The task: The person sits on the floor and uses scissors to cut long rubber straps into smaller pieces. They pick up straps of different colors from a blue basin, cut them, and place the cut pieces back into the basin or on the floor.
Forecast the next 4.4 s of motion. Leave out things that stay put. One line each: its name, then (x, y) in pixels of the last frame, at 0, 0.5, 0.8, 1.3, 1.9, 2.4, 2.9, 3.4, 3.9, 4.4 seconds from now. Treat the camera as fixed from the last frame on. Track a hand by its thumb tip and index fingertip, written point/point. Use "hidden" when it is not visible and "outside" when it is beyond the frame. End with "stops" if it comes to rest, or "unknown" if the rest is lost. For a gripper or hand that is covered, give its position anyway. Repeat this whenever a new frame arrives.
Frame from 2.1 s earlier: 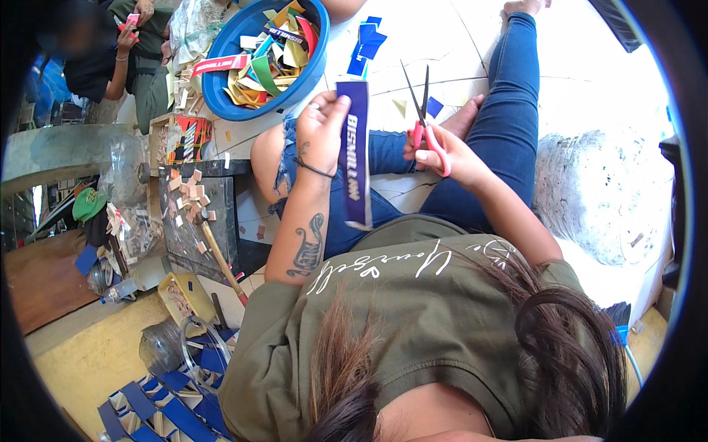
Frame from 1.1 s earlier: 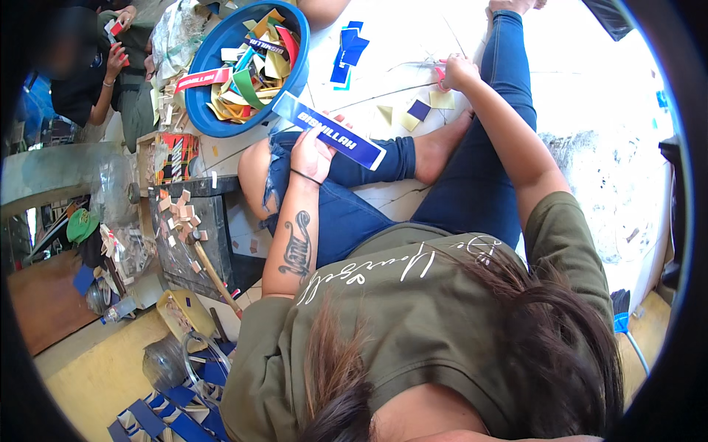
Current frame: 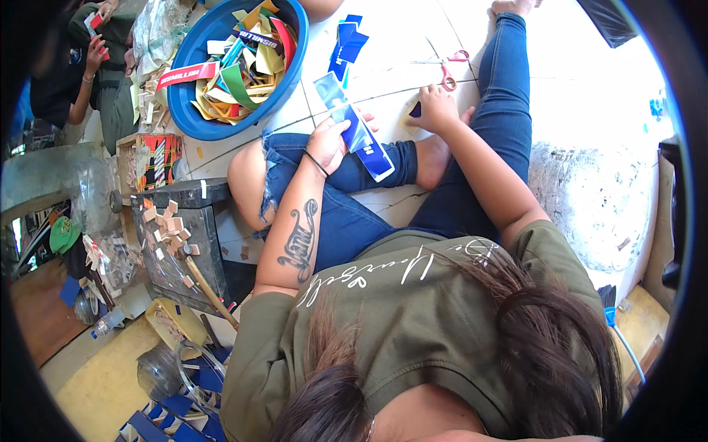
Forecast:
blue BISMILLAH strip: (354, 127) (354, 127) (354, 127) (354, 126) (354, 126) (355, 126) (355, 126) (359, 126) (366, 118) (355, 52)
small blue cut pieces: (417, 109) (421, 92) (424, 86) (423, 89) (408, 89) (403, 106) (403, 102) (356, 116) (360, 108) (359, 41)
right hand: (411, 116)/(420, 92) (431, 87)/(434, 84) (431, 90)/(439, 87) (419, 89)/(426, 90) (405, 101)/(418, 97) (413, 103)/(423, 89) (413, 100)/(420, 97) (367, 120)/(370, 114) (368, 111)/(369, 108) (359, 46)/(367, 45)

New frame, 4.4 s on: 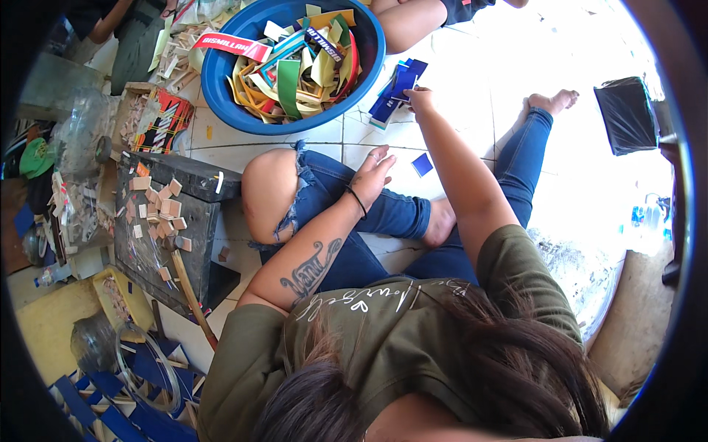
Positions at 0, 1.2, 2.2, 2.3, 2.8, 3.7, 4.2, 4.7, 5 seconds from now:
blue BISMILLAH strip: (396, 94) (374, 100) stops
yellow BISMILLAH strip: hidden hidden hidden hidden hidden (348, 53) (356, 133) (373, 156) (378, 157)
short plain red strip: hidden hidden hidden hidden hidden outside (388, 152) (434, 160) (428, 161)
green strip: (289, 87) (289, 87) (328, 60) hidden hidden hidden hidden hidden hidden
left hand: (392, 156)/(387, 148) (413, 161)/(407, 149) (427, 162)/(423, 155) (427, 163)/(423, 155) (430, 167)/(426, 158) (390, 134)/(400, 132) (331, 116)/(345, 98) (341, 125)/(350, 107) (358, 132)/(372, 125)
right hand: (402, 89)/(408, 91) (444, 71)/(445, 62) (360, 26)/(368, 10) (331, 53)/(332, 32) (297, 63)/(300, 53) (338, 4)/(324, 12) (414, 167)/(406, 170) (447, 174)/(450, 167) (427, 93)/(430, 77)

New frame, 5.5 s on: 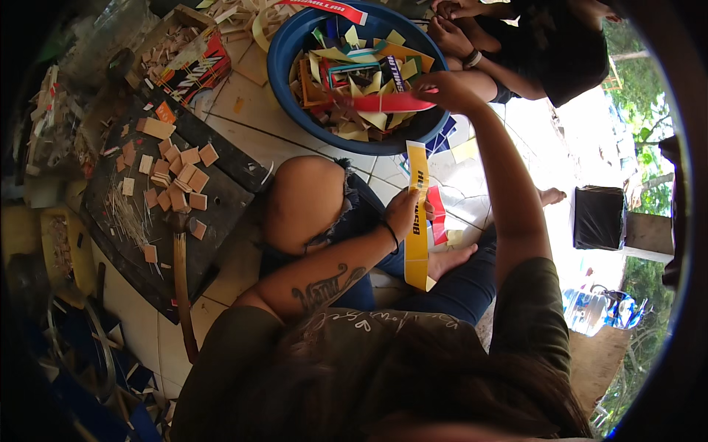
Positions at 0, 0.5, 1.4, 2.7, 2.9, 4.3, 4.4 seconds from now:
yellow BISMILLAH strip: (417, 215) (419, 202) hidden hidden hidden (370, 170) (368, 170)
long red lettered strip: (382, 103) (410, 150) (415, 198) (407, 195) (406, 197) hidden hidden
long red BISMILLAH strip: (332, 8) (332, 8) (332, 8) (305, 2) outside (393, 178) (393, 178)
left hand: (416, 189)/(428, 192) (399, 165)/(418, 159) (424, 192)/(432, 197) (415, 190)/(429, 195) (412, 183)/(424, 187) (406, 187)/(422, 196) (406, 187)/(422, 196)
right hand: (419, 99)/(415, 95) (460, 195)/(451, 197) (317, 104)/(311, 99) (328, 3)/outside (362, 3)/outside (342, 71)/(349, 66) (346, 64)/(353, 61)

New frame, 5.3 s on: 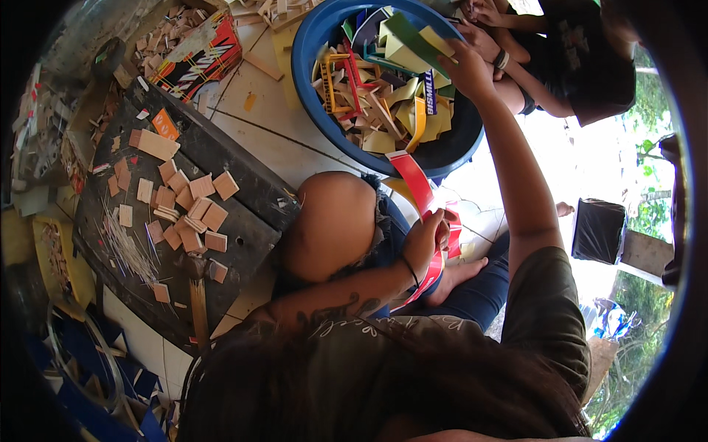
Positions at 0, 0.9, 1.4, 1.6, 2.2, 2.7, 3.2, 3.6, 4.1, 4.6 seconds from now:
plain orange-yellow strip: (446, 60) (446, 60) (446, 60) (442, 64) (428, 75) (396, 102) stops
pale yellow backing strips: hidden hidden hidden hidden hidden hidden hidden (462, 90) (473, 195) (454, 199)
left hand: (440, 210)/(452, 223) (438, 211)/(453, 222) (435, 213)/(448, 222) (433, 214)/(447, 223) (428, 209)/(442, 218) (430, 207)/(442, 216) (433, 209)/(447, 219) (435, 209)/(448, 219) (413, 180)/(442, 183) (448, 206)/(441, 184)
right hand: (431, 61)/(435, 46) (402, 93)/(419, 72) (443, 78)/(452, 63) (409, 81)/(407, 77) (437, 109)/(428, 107) (420, 81)/(420, 79) (432, 89)/(430, 86) (464, 79)/(462, 74) (465, 198)/(475, 189) (457, 227)/(462, 210)

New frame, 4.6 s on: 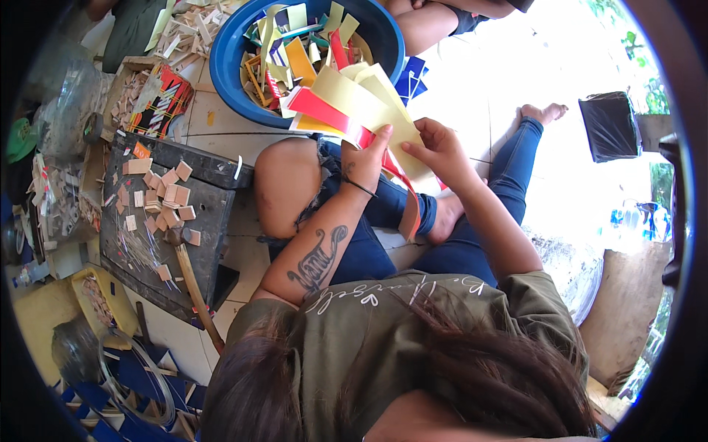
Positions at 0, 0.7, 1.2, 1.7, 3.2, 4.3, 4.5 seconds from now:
yellow BISMILLAH strip: hidden (325, 123) (322, 124) (321, 127) (342, 130) stops
pale yellow backing strips: (382, 116) (399, 132) (418, 121) (457, 190) stops
blue BISMILLAH strip: hidden (385, 75) (398, 153) (404, 154) (433, 163) stops
plain dark blue strip: hidden hidden (378, 70) (383, 76) (406, 127) (431, 111) (427, 109)
left hand: (388, 128)/(376, 112) (392, 129)/(389, 123) (394, 129)/(386, 116) (395, 131)/(388, 125) (402, 150)/(395, 139) (404, 141)/(399, 134) (399, 137)/(395, 131)
right hand: (406, 144)/(408, 128) (411, 141)/(420, 130) (428, 126)/(425, 129) (477, 179)/(471, 172) outside (448, 80)/(440, 73) (442, 54)/(436, 48)

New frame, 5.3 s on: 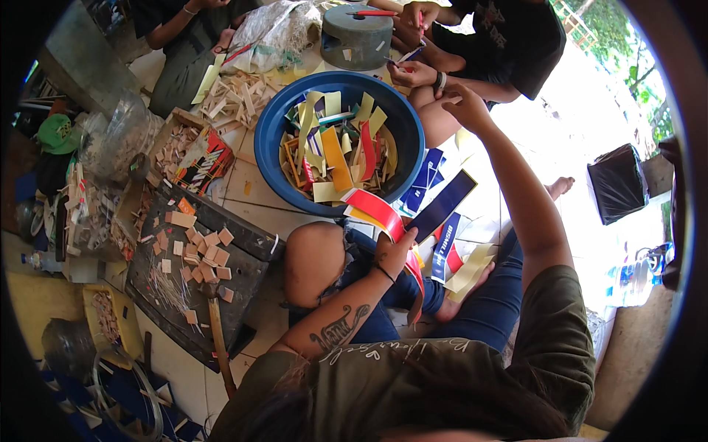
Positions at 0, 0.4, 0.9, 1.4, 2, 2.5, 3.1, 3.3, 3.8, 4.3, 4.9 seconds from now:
pink-handled scissors: (420, 27) (420, 27) (487, 183) (500, 265) (483, 332) (500, 319) (459, 285) (458, 283) (451, 277) (444, 269) (440, 266)
yellow BISMILLAH strip: (365, 219) (365, 221) (363, 222) (343, 222) (325, 214) (367, 227) (386, 234) (386, 232) (382, 227) (371, 226) (367, 221)
long red BISMILLAH strip: (398, 231) (398, 234) (399, 237) (385, 237) (374, 240) (401, 263) (410, 274) (410, 273) (405, 270) (396, 268) (390, 268)
plain dark blue strip: (441, 206) (442, 209) (443, 210) (421, 197) (421, 189) (455, 234) (466, 255) (464, 253) (457, 252) (440, 247) (420, 261)
left hand: (415, 229)/(412, 225) (415, 234)/(413, 229) (415, 235)/(411, 230) (396, 224)/(391, 216) (386, 215)/(380, 205) (421, 247)/(416, 234) (429, 265)/(426, 254) (429, 264)/(425, 252) (422, 264)/(419, 251) (412, 261)/(408, 247) (406, 265)/(402, 253)
right hand: (445, 103)/(447, 90) (450, 67)/(450, 33) (449, 54)/(444, 31) (493, 270)/(498, 271) (484, 352)/(494, 340) (486, 343)/(480, 329) (460, 316)/(454, 312) (462, 313)/(456, 311) (454, 306)/(455, 305) (447, 296)/(450, 299) (444, 292)/(444, 292)

